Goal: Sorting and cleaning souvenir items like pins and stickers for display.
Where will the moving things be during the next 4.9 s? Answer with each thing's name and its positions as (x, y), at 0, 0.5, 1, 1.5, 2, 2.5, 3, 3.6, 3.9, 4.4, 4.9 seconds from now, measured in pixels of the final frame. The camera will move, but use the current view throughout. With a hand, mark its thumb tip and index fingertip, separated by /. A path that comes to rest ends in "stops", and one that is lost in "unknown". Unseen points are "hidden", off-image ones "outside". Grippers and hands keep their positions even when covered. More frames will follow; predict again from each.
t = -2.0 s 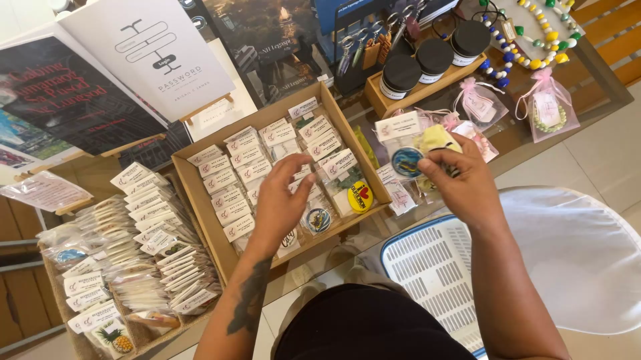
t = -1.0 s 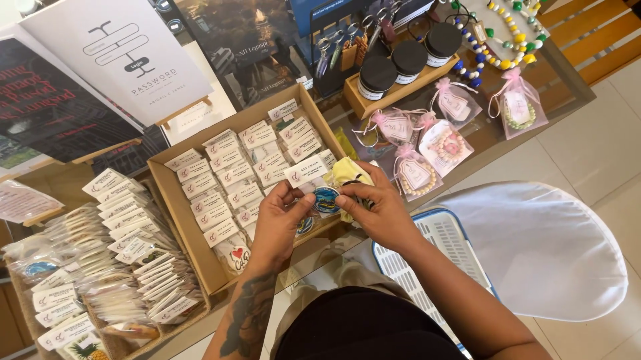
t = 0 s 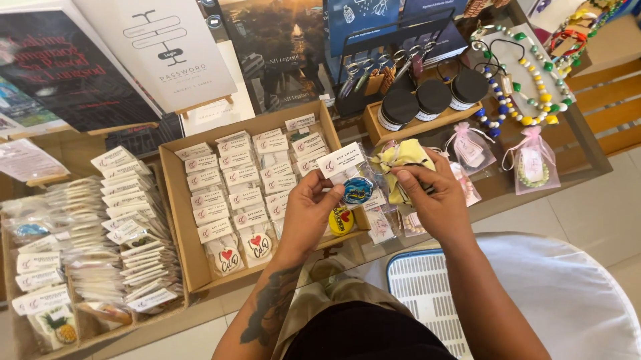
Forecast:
yellow cloth with dark stripes: (405, 162) (416, 168) (414, 151) (401, 161) (396, 161) (367, 179) (347, 189) (356, 177) (387, 157) (400, 172) (395, 163)
bright blue round keychain packet: (351, 177) (354, 179) (390, 170) (380, 174) (369, 179) hidden hidden hidden hidden hidden hidden
blue-rimmed round keychain packet: (292, 225) (292, 225) (292, 225) (292, 225) (292, 225) (292, 225) (292, 225) (296, 200) (359, 189) (383, 191) (374, 198)
left hand: (341, 188)/(342, 173) (344, 186)/(345, 171) (382, 178)/(375, 158) (379, 198)/(378, 175) (380, 222)/(375, 204) (297, 206)/(293, 186) (283, 219)/(276, 209) (287, 200)/(275, 178) (351, 190)/(346, 167) (379, 204)/(378, 181) (302, 203)/(296, 183)
right hand: (399, 176)/(397, 169) (410, 189)/(404, 173) (405, 175)/(404, 170) (389, 180)/(391, 177) (387, 177)/(387, 168) (363, 201)/(357, 189) (346, 214)/(338, 206) (354, 199)/(345, 186) (376, 193)/(374, 181) (391, 194)/(392, 190) (385, 185)/(386, 173)

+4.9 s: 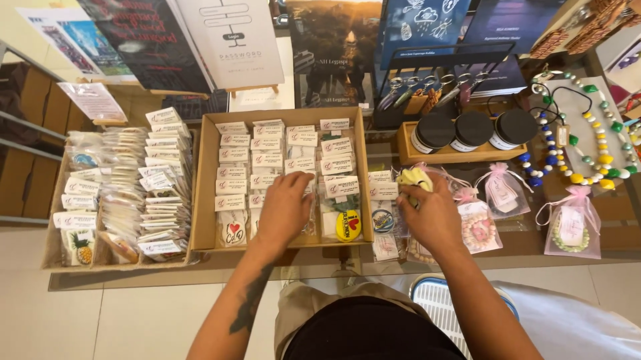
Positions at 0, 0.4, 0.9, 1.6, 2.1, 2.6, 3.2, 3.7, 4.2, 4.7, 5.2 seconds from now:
yellow cloth with dark stripes: (415, 181) (364, 181) (354, 183) (438, 178) (411, 193) (420, 179) (346, 181) (346, 173) (430, 172) (416, 185) (336, 178)
blue-rimmed round keychain packet: (295, 214) (295, 214) (297, 197) (403, 184) (383, 203) (377, 205) (377, 205) (377, 205) (377, 205) hidden hidden
blue-rimmed round keychain packet: hidden hidden hidden hidden hidden (299, 195) (299, 195) (295, 180) (396, 174) (381, 199) hidden
left hand: (311, 196)/(311, 176) (292, 199)/(293, 181) (295, 188)/(293, 175) (363, 183)/(360, 146) (314, 182)/(309, 164) (300, 185)/(297, 167) (283, 182)/(290, 167) (291, 176)/(291, 158) (357, 171)/(361, 136) (325, 172)/(327, 154) (289, 172)/(292, 153)
right hand: (398, 200)/(403, 189) (354, 204)/(350, 195) (348, 204)/(343, 194) (416, 197)/(418, 194) (394, 209)/(401, 207) (406, 198)/(409, 188) (340, 203)/(336, 194) (330, 200)/(333, 184) (408, 189)/(413, 186) (397, 202)/(404, 193) (328, 198)/(325, 188)

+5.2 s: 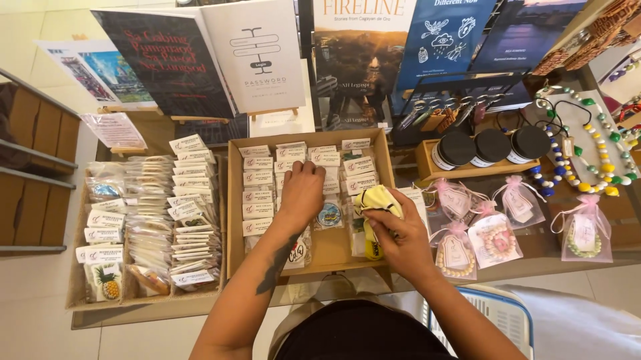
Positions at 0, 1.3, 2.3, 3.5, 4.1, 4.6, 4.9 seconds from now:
yellow cloth with dark stripes: (378, 203) (466, 193) (428, 190) (405, 184) (462, 200) (451, 200) (424, 193)
bright blue round keychain packet: (329, 205) (428, 198) hidden hidden hidden hidden hidden
blue-rimmed round keychain packet: hidden (337, 175) hidden (353, 169) (435, 211) (422, 217) hidden
left hand: (317, 195)/(319, 176) (408, 195)/(414, 165) (354, 187)/(358, 170) (350, 164)/(348, 148) (439, 201)/(444, 181) (410, 215)/(422, 196) (363, 171)/(367, 154)
right hand: (370, 223)/(367, 213) (448, 211)/(449, 207) (417, 208)/(414, 198) (387, 205)/(389, 190) (448, 216)/(448, 212) (435, 215)/(438, 211) (416, 211)/(410, 203)

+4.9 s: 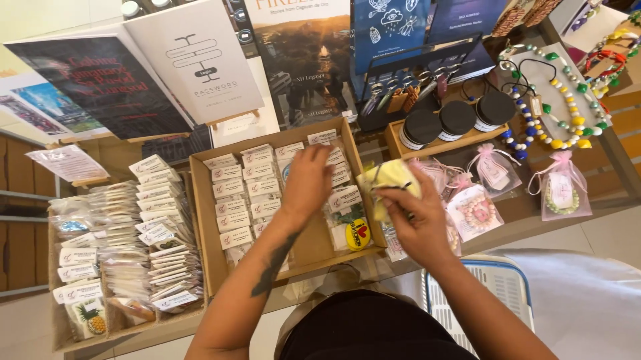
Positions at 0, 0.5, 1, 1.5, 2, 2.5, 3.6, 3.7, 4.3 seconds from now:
yellow cloth with dark stripes: (391, 182) (352, 192) (352, 192) (366, 187) (431, 171) (428, 184) (351, 187) stops
light blue round keychain packet: (289, 161) (289, 161) (298, 178) (301, 161) (401, 181) (404, 198) (399, 201) (399, 201) hidden
left hand: (330, 167)/(332, 149) (292, 162)/(294, 145) (289, 165)/(301, 154) (304, 154)/(303, 142) (403, 171)/(410, 153) (384, 201)/(395, 181) (302, 184)/(297, 168) (296, 185)/(290, 170) (313, 195)/(312, 184)
right hand: (385, 202)/(378, 195) (348, 214)/(342, 206) (349, 215)/(342, 205) (359, 206)/(355, 195) (412, 196)/(415, 186) (412, 203)/(417, 196) (350, 205)/(342, 197) (347, 204)/(340, 197) (351, 198)/(346, 188)

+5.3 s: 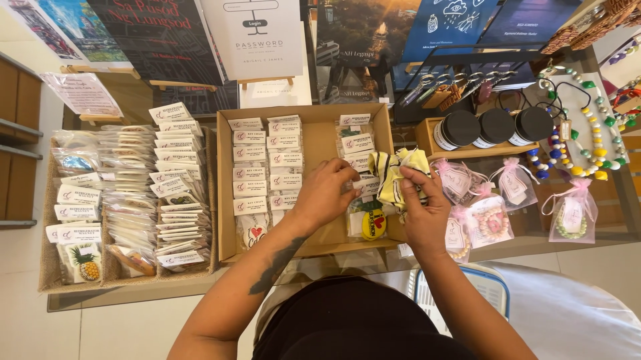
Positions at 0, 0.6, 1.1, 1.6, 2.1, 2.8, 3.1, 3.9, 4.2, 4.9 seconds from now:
yellow cloth with dark stripes: (400, 173) (404, 176) (405, 175) (415, 176) (464, 174) (482, 189) (498, 182) (413, 181) (407, 181) (435, 171)
yellow pineapple souvenir packet: (369, 213) (373, 215) (368, 211) (364, 194) (460, 185) (486, 195) (504, 185) stops
yellow pineapple souvenir packet: hidden hidden hidden (375, 218) (375, 218) (375, 218) (375, 218) (371, 206) (371, 204) (396, 179)
left hand: (358, 194)/(355, 180) (361, 204)/(366, 187) (357, 192)/(355, 178) (348, 180)/(349, 140) (409, 168)/(402, 116) (358, 189)/(357, 167) (352, 193)/(352, 174) (348, 193)/(348, 178) (351, 190)/(350, 182) (376, 173)/(390, 121)
right hand: (404, 182)/(401, 171) (407, 184)/(405, 174) (409, 184)/(407, 173) (425, 182)/(419, 171) (435, 202)/(435, 193) (460, 204)/(468, 197) (482, 192)/(486, 183) (403, 200)/(400, 193) (400, 199)/(396, 191) (409, 200)/(416, 176)

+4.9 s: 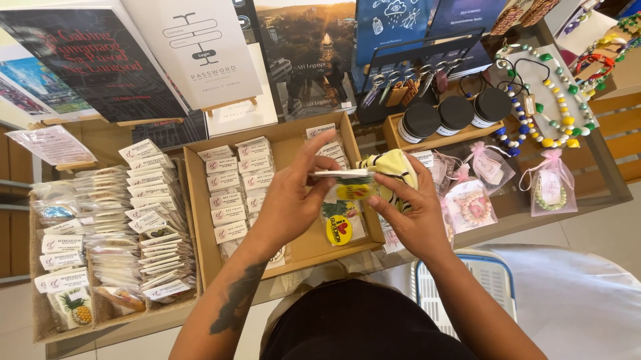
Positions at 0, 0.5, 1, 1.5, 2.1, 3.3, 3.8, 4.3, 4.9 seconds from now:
yellow cloth with dark stripes: (392, 171) (455, 170) (444, 178) (448, 166) (416, 164) (451, 168) (401, 170) (458, 165) (446, 178)
yellow pineapple souvenir packet: (351, 185) (421, 176) (412, 185) (411, 184) hidden hidden hidden hidden hidden
yellow pineapple souvenir packet: (339, 224) (339, 224) (339, 224) (333, 200) (377, 177) (406, 188) (406, 188) (406, 188) hidden
yellow pineapple souvenir packet: hidden hidden hidden (348, 213) (348, 213) (342, 205) (356, 175) (424, 168) (412, 184)
left hand: (331, 182)/(332, 132) (332, 187)/(331, 167) (324, 199)/(320, 187) (325, 185)/(320, 181) (352, 163)/(351, 149) (325, 192)/(324, 191) (329, 161)/(332, 157) (339, 173)/(334, 157) (323, 195)/(320, 166)
right hand: (372, 202)/(375, 179) (435, 188)/(441, 183) (423, 194)/(433, 191) (434, 180)/(435, 171) (399, 191)/(400, 186) (434, 184)/(437, 175) (386, 200)/(388, 179) (440, 186)/(444, 178) (424, 194)/(434, 191)

